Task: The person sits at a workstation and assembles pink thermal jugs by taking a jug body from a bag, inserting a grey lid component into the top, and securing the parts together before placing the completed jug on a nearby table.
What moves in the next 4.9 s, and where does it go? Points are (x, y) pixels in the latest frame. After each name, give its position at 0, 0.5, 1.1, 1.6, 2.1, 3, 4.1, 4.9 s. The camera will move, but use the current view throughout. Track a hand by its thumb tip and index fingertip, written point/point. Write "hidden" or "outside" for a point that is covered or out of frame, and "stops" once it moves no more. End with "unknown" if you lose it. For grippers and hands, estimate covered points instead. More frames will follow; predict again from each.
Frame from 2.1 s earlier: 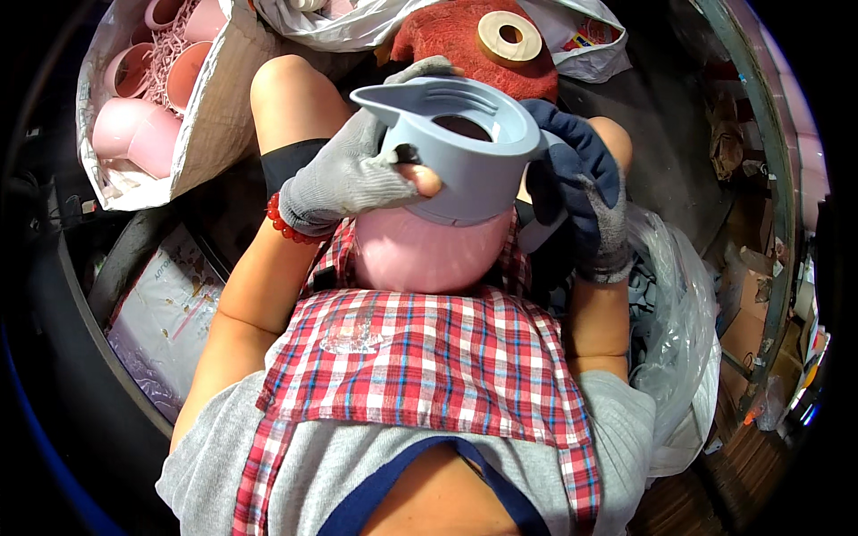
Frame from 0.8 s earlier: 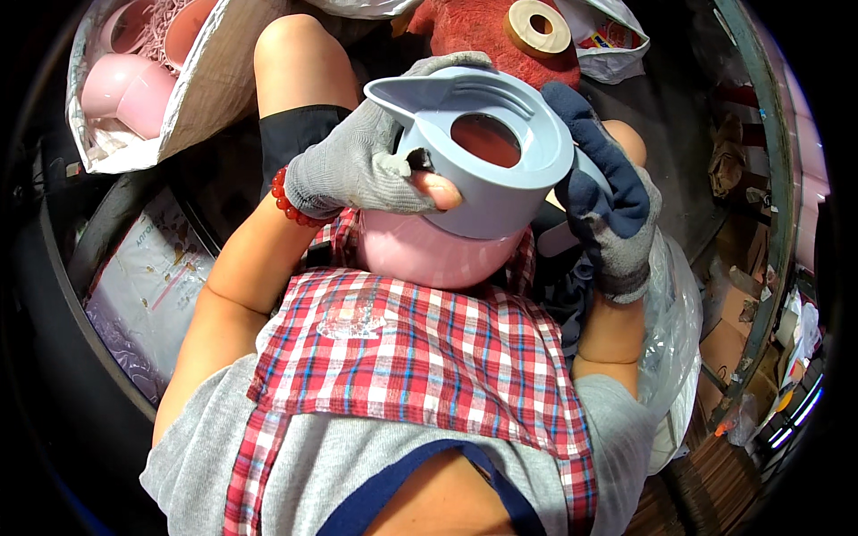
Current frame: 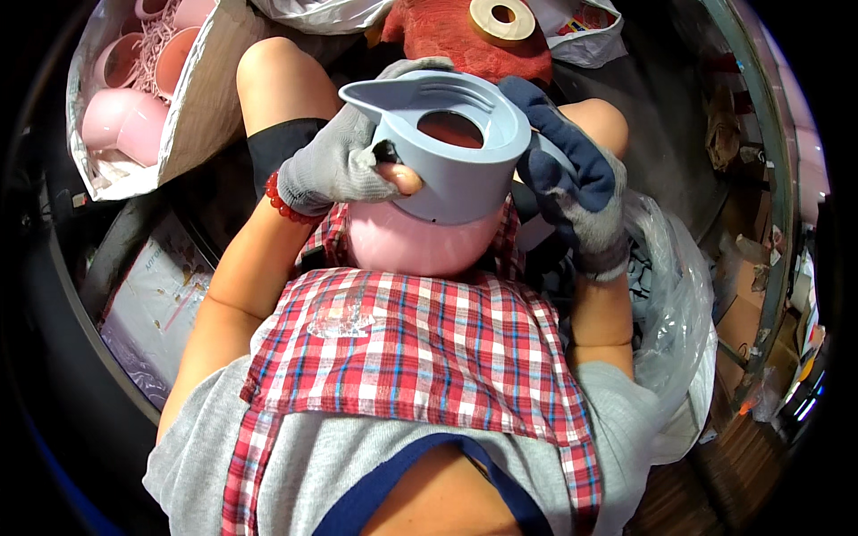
pink jug body: (424, 234) (421, 242) (430, 246) (415, 237) (420, 214) (424, 235) outside outside
grey jug lid with spout and handle: (448, 138) (459, 138) (459, 151) (437, 124) (439, 89) (445, 125) hidden outside
round wooden block with hole: (501, 17) (501, 17) (501, 17) (501, 17) (506, 13) (506, 24) hidden outside
left hand: (416, 203)/(454, 72) (432, 200)/(462, 75) (412, 269)/(445, 110) (440, 198)/(463, 60) (438, 182)/(438, 51) (438, 248)/(427, 59) outside (508, 41)/outside
right hand: (519, 173)/(521, 98) (504, 193)/(512, 69) (473, 231)/(476, 102) (472, 199)/(470, 75) (502, 17)/outside (487, 54)/(500, 11) (508, 37)/outside unknown

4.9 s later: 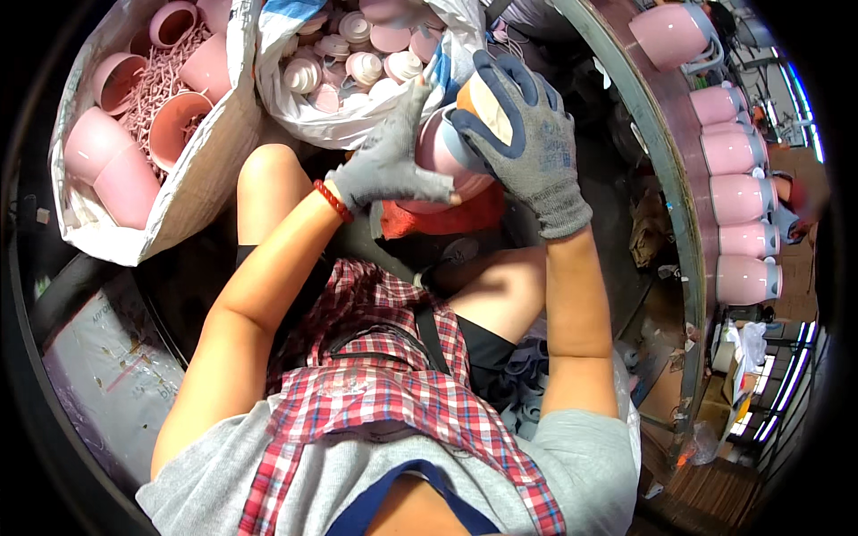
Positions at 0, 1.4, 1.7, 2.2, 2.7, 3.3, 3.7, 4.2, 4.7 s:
pink jug body: (436, 163) (567, 112) (614, 81) (657, 54) (689, 86) (689, 86) (689, 86) hidden hidden
grey jug lid with spout and handle: (459, 141) hidden hidden (697, 41) (733, 91) (733, 91) (733, 91) hidden hidden
round wooden block with hole: (485, 107) (451, 171) stops
pink jug body: hidden (193, 408) (193, 408) (212, 407) (214, 295) (248, 330) (298, 310) (427, 299) (450, 302)
left hand: (456, 200)/(441, 83) (196, 248)/(184, 214) (169, 373)/(151, 364) (188, 386)/(183, 395) (231, 314)/(180, 311) (247, 354)/(198, 347) (229, 283)/(220, 296) (359, 211)/(368, 205) (318, 226)/(335, 209)
right hand: (487, 117)/(511, 64) (669, 132)/(663, 109) unknown

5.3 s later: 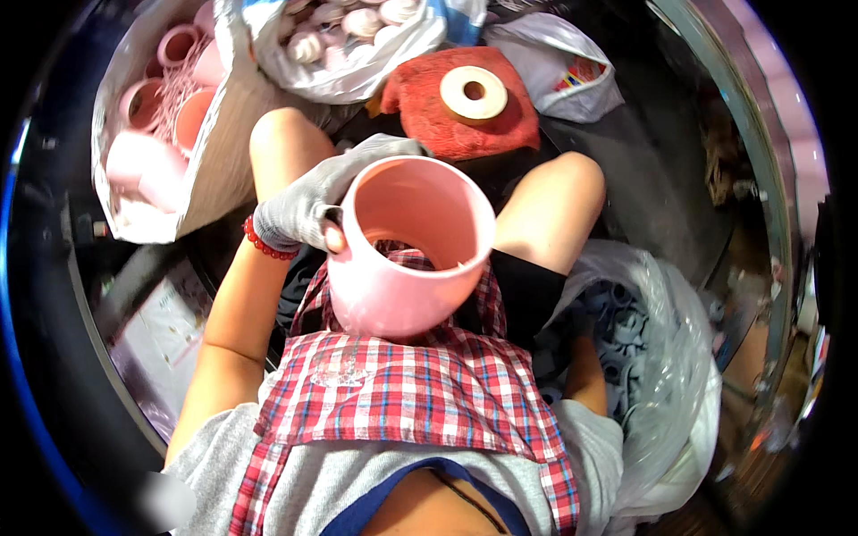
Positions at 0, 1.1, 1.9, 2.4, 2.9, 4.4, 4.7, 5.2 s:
pink jug body: (409, 248) (356, 266) (381, 298) (382, 302) (390, 303) (379, 302) (378, 305) (358, 286)
grey jug lid with spout and handle: hidden (440, 184) (393, 220) (403, 229) (391, 232) (384, 221) (390, 224) (364, 185)
left hand: (331, 260)/(409, 153) (303, 298)/(394, 159) (337, 294)/(404, 179) (348, 285)/(421, 169) (426, 255)/(443, 155) (405, 245)/(423, 132) (397, 263)/(422, 135) (363, 248)/(368, 122)
right hand: (555, 324)/(565, 312) (597, 215)/(586, 140) (498, 240)/(505, 179) (520, 250)/(519, 195) (511, 236)/(512, 191) (497, 226)/(509, 173) (500, 225)/(502, 179) (514, 115)/(502, 90)

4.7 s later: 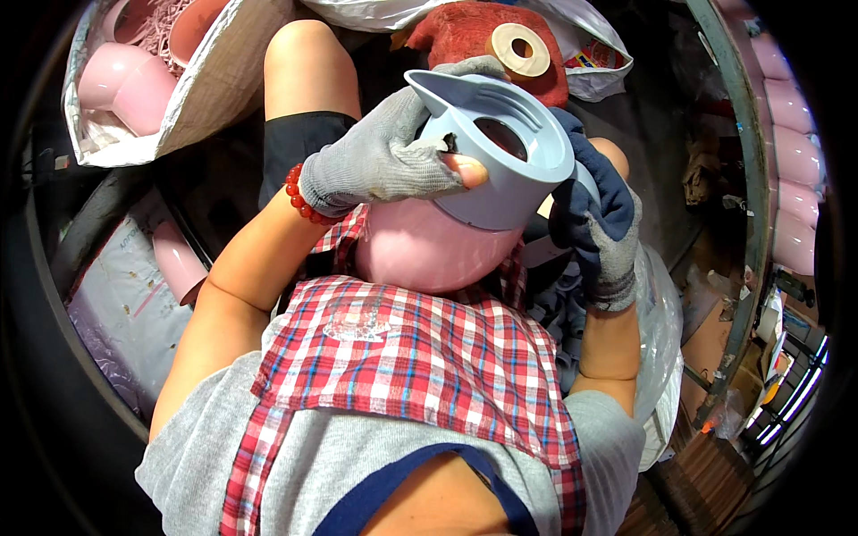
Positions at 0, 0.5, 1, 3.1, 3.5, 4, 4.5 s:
pink jug body: (429, 245) (484, 214) (552, 1) hidden hidden hidden hidden
grey jug lid with spout and handle: (495, 147) (458, 102) outside hidden hidden hidden hidden
pink jug body: (178, 261) (178, 261) (178, 261) (178, 261) (181, 271) (184, 283) (216, 167)
left hand: (489, 197)/(498, 66) (460, 168)/(441, 34) (523, 2)/outside (111, 227)/(106, 221) (179, 234)/(173, 233) (163, 248)/(162, 257) (266, 251)/(197, 232)
right hand: (567, 181)/(559, 136) (581, 79)/(564, 51) (540, 50)/(568, 23) unknown

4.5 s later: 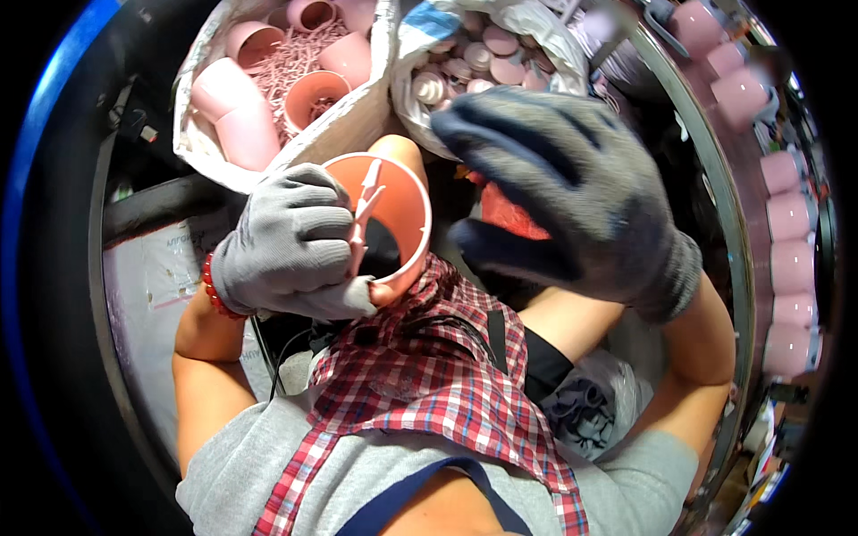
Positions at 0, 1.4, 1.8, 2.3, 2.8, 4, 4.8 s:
pink jug body: (373, 228) (462, 292) (486, 302) (506, 311) (477, 306) (453, 351) (449, 356)
grey jug lid with spout and handle: hidden hidden hidden hidden (611, 415) (541, 282) (533, 282)
left hand: (373, 289)/(338, 258) (459, 229)/(479, 219) (494, 229)/(503, 208) (484, 268)/(490, 217) (461, 281)/(532, 224) (431, 311)/(514, 263) (516, 327)/(556, 242)
right hand: (491, 223)/(472, 127) (642, 182)/(661, 119) (620, 437)/(640, 431) (530, 467)/(537, 457) (614, 447)/(631, 436) (603, 304)/(599, 249) (576, 300)/(577, 260)

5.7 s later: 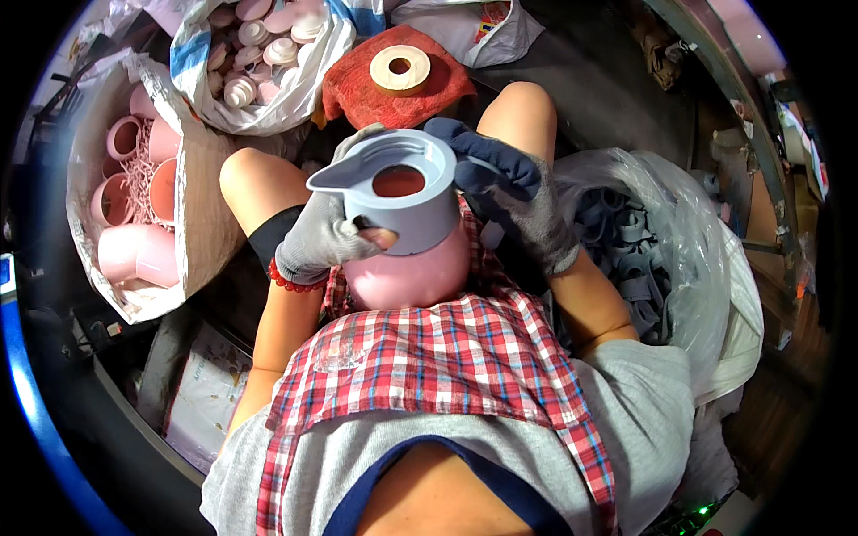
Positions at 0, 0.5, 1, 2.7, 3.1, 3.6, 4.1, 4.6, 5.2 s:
round wooden block with hole: (399, 68) (399, 68) (399, 68) (399, 68) (399, 68) (399, 68) (399, 68) (401, 67) outside
pink jug body: (409, 272) (431, 274) (442, 267) (381, 267) (397, 273) (402, 267) (394, 271) (361, 227) (363, 80)
grey jug lid with spout and handle: (398, 190) (362, 213) (370, 204) (388, 177) (414, 179) (402, 180) (397, 181) (304, 144) (354, 9)
right hand: (457, 185)/(443, 132) (414, 212)/(404, 154) (413, 204)/(400, 152) (437, 237)/(411, 98) (471, 236)/(427, 108) (452, 228)/(416, 114) (451, 222)/(407, 115) (407, 81)/(408, 28) outside

